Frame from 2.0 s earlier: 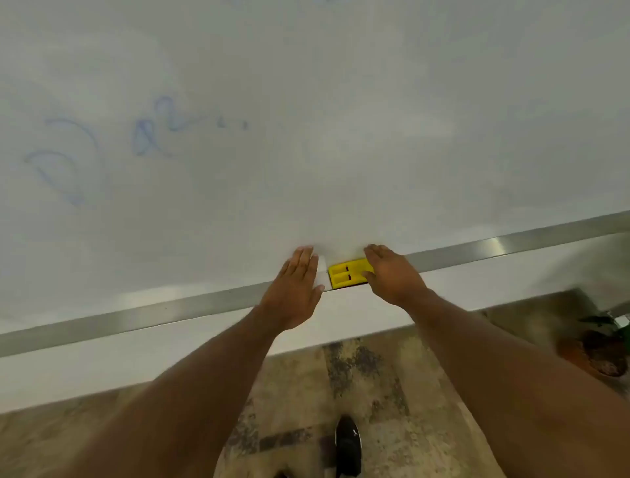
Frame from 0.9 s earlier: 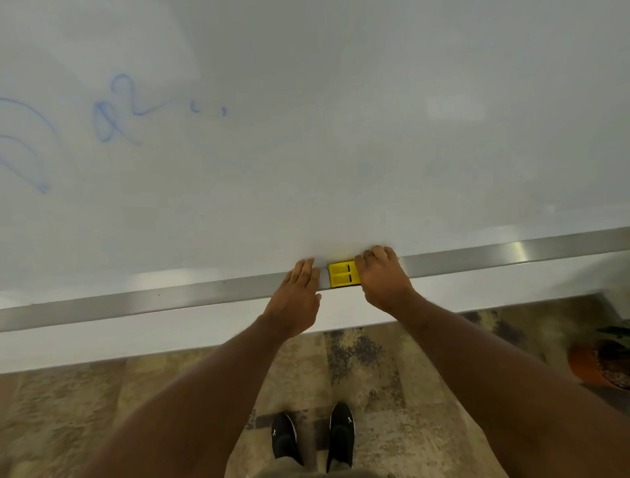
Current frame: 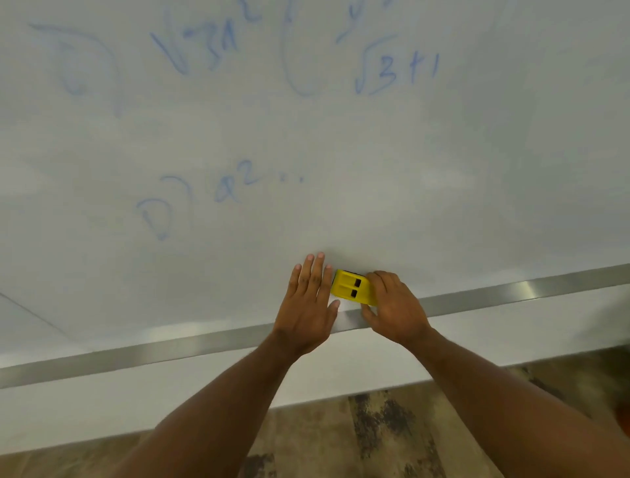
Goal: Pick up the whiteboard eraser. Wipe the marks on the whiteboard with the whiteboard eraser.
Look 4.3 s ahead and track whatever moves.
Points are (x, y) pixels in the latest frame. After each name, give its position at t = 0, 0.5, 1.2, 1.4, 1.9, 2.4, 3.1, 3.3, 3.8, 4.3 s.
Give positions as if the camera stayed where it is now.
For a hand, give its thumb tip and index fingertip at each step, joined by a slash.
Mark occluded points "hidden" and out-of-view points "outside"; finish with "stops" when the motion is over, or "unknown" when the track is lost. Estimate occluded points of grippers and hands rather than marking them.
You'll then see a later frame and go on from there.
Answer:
yellow whiteboard eraser: (361, 289) (305, 215) outside outside hidden hidden hidden hidden hidden hidden
left hand: (336, 299)/(327, 264) (257, 203)/(231, 146) outside unknown
right hand: (364, 305)/(369, 279) (298, 236)/(318, 202) outside unknown

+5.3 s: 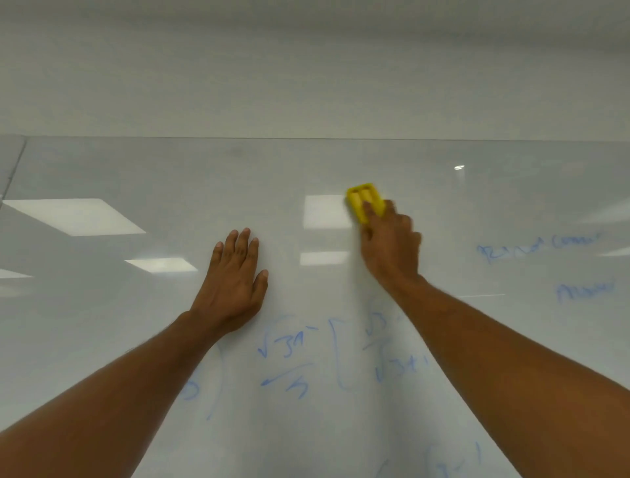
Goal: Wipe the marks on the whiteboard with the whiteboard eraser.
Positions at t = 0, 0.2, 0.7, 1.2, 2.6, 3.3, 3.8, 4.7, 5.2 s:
yellow whiteboard eraser: (368, 209) (333, 212) (335, 233) (387, 253) (502, 260) (564, 261) (589, 243) (566, 276) (486, 255)
left hand: (263, 271)/(252, 236) (263, 272)/(252, 237) (270, 272)/(257, 238) (329, 264)/(313, 233) (414, 247)/(393, 218) (465, 249)/(438, 221) (483, 254)/(453, 226) (482, 261)/(454, 232) (468, 270)/(457, 251)
right hand: (365, 225)/(363, 197) (334, 228)/(328, 199) (339, 252)/(329, 225) (392, 272)/(378, 245) (503, 280)/(499, 251) (569, 281)/(559, 252) (590, 261)/(582, 234) (568, 299)/(561, 269) (482, 273)/(508, 235)

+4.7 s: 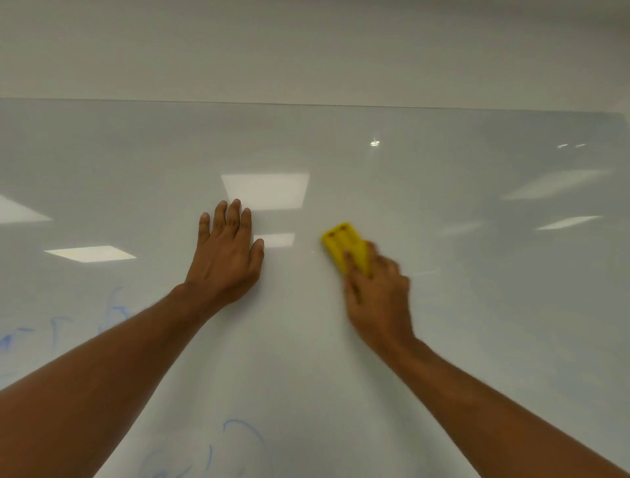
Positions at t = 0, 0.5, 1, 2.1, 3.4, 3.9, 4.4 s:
yellow whiteboard eraser: (349, 254) (254, 234) (191, 242) (133, 257) (47, 301) (16, 306) (35, 368)
left hand: (258, 241)/(243, 209) (216, 253)/(224, 230) (206, 230)/(181, 231) (134, 279)/(116, 242) (49, 324)/(22, 284) (8, 340)/outside (12, 397)/(3, 353)
right hand: (349, 279)/(344, 246) (249, 254)/(278, 210) (212, 256)/(224, 208) (250, 257)/(237, 224) (205, 274)/(211, 247) (188, 283)/(199, 252) (145, 301)/(143, 271)

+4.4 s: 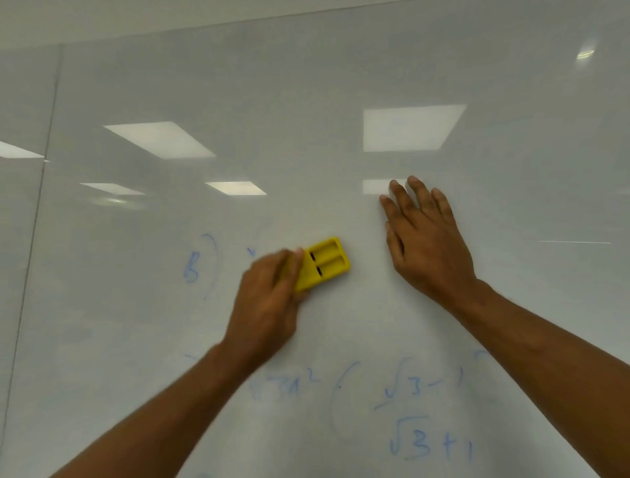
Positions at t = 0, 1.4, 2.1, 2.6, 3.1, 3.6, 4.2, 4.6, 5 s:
yellow whiteboard eraser: (312, 266) (196, 248) (194, 235) (269, 271) (304, 232) (271, 294) (219, 356) (184, 434) (226, 349)
left hand: (299, 285)/(291, 250) (188, 274)/(174, 238) (195, 263)/(171, 227) (256, 292)/(254, 252) (220, 281)/(220, 245) (182, 280)/(181, 249) (167, 307)/(172, 275) stops
right hand: (395, 223)/(391, 193) (390, 223)/(390, 195) (389, 224)/(389, 195) (349, 237)/(360, 204) (312, 248)/(306, 223) (283, 303)/(271, 279) (234, 366)/(216, 343) (207, 441)/(181, 429) (230, 373)/(228, 346)

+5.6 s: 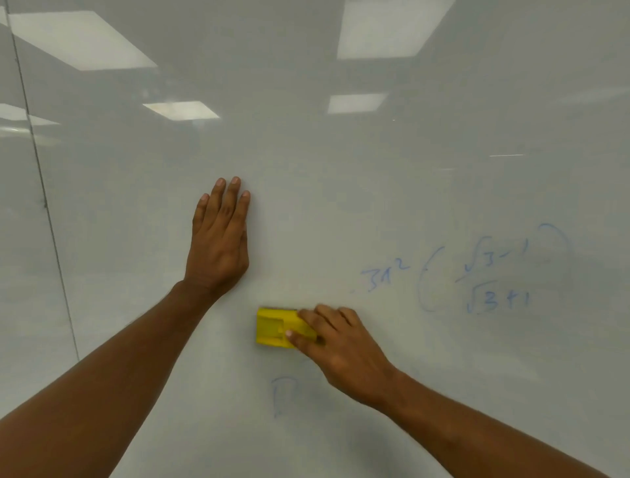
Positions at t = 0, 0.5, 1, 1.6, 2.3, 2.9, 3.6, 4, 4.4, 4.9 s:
yellow whiteboard eraser: (293, 328) (359, 313) (428, 288) (485, 283) (495, 324) (479, 320) (378, 375) (334, 400) (337, 348) (316, 358)
left hand: (234, 223)/(241, 190) (282, 213)/(279, 180) (340, 210)/(327, 171) (341, 212)/(329, 171) (339, 213)/(327, 173) (341, 215)/(329, 174) (277, 257)/(267, 217) (275, 259)/(266, 220) stops
right hand: (314, 340)/(288, 328) (380, 328)/(362, 309) (440, 310)/(434, 285) (490, 308)/(496, 280) (510, 343)/(506, 318) (492, 342)/(488, 316) (396, 394)/(381, 372) (349, 422)/(335, 399) (342, 375)/(340, 350) (327, 384)/(314, 360)

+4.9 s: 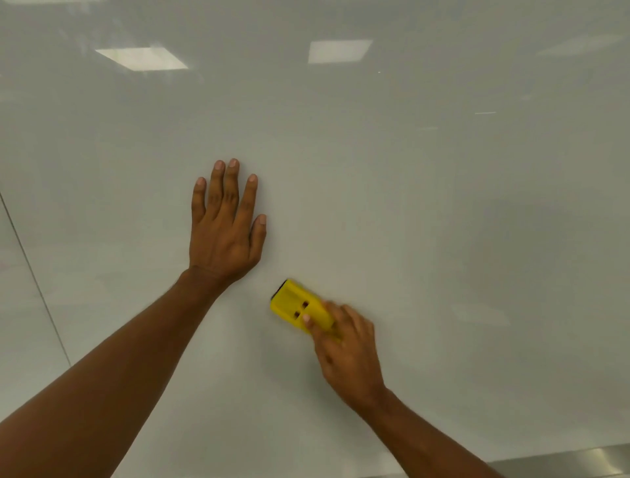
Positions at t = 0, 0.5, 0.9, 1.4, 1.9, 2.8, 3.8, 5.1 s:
yellow whiteboard eraser: (306, 310) (304, 366) (391, 303) (425, 333) (478, 292) (605, 70) outside outside
left hand: (259, 212)/(247, 170) (260, 213)/(248, 171) (262, 211)/(249, 169) (327, 200)/(311, 156) (392, 188)/(375, 144) (385, 135)/(368, 91) (231, 108)/(200, 56) (144, 107)/(105, 57)
right hand: (318, 335)/(305, 313) (321, 377)/(300, 368) (396, 333)/(395, 306) (447, 354)/(432, 332) (502, 314)/(491, 289) (576, 109)/(612, 60) outside outside

